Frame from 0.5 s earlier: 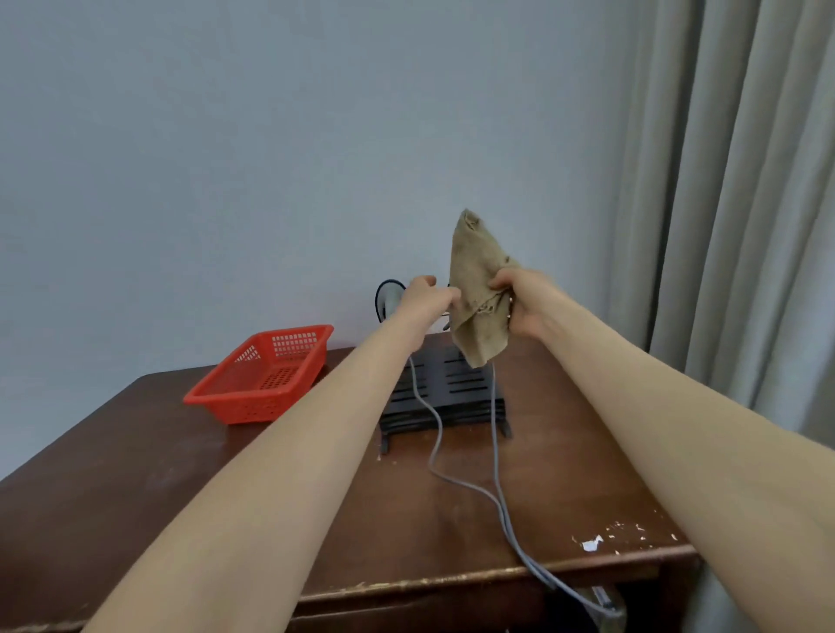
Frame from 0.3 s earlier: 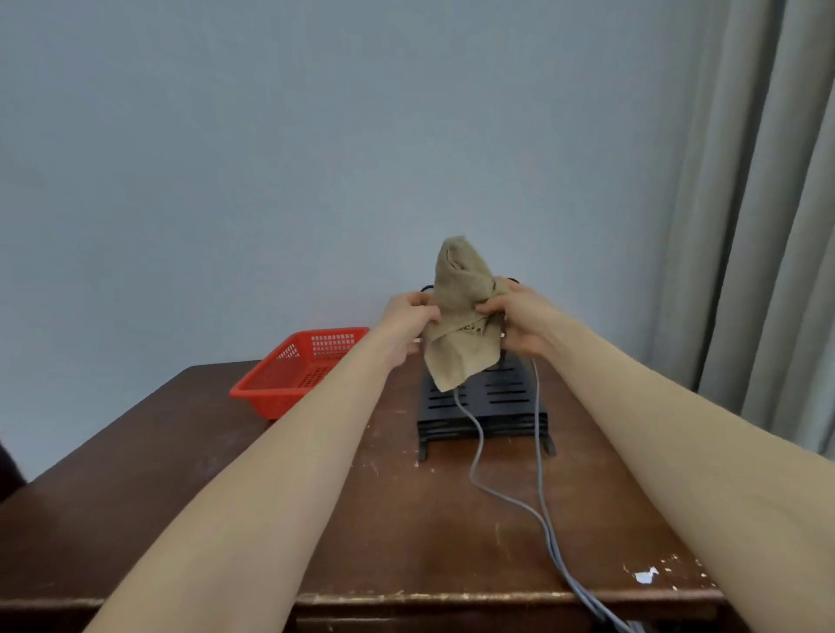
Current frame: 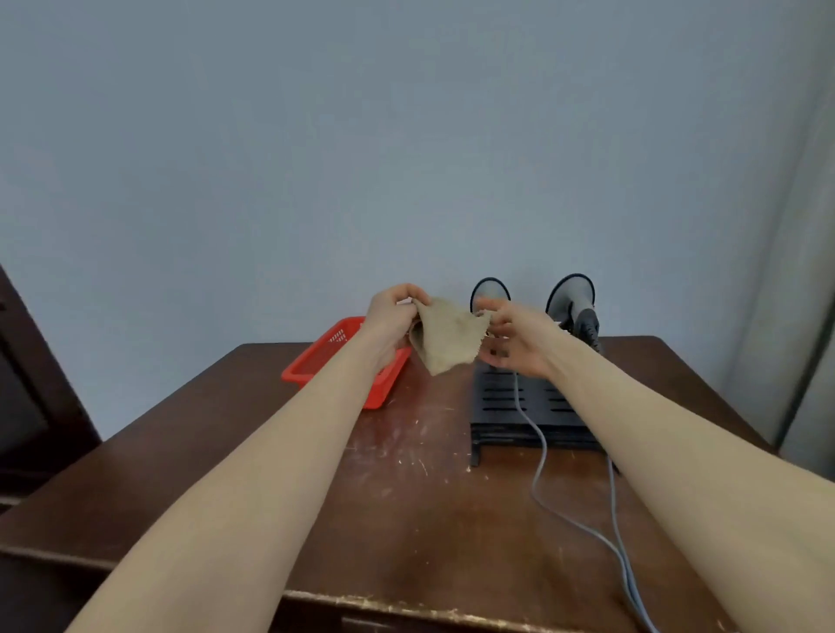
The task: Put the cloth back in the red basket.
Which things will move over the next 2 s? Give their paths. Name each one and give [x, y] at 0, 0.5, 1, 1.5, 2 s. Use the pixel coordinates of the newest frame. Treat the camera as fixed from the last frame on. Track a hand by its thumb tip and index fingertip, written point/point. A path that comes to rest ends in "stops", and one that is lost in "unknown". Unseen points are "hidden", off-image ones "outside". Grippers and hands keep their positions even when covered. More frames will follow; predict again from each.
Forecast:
beige cloth: [449, 334] [386, 317] [361, 345] [374, 359] [389, 369]
left hand: [410, 320]/[429, 306] [380, 297]/[383, 307] [348, 337]/[347, 335] [355, 349]/[348, 349] [397, 372]/[387, 382]
right hand: [486, 325]/[471, 306] [395, 312]/[399, 307] [386, 354]/[390, 343] [407, 364]/[407, 366] [406, 362]/[407, 363]

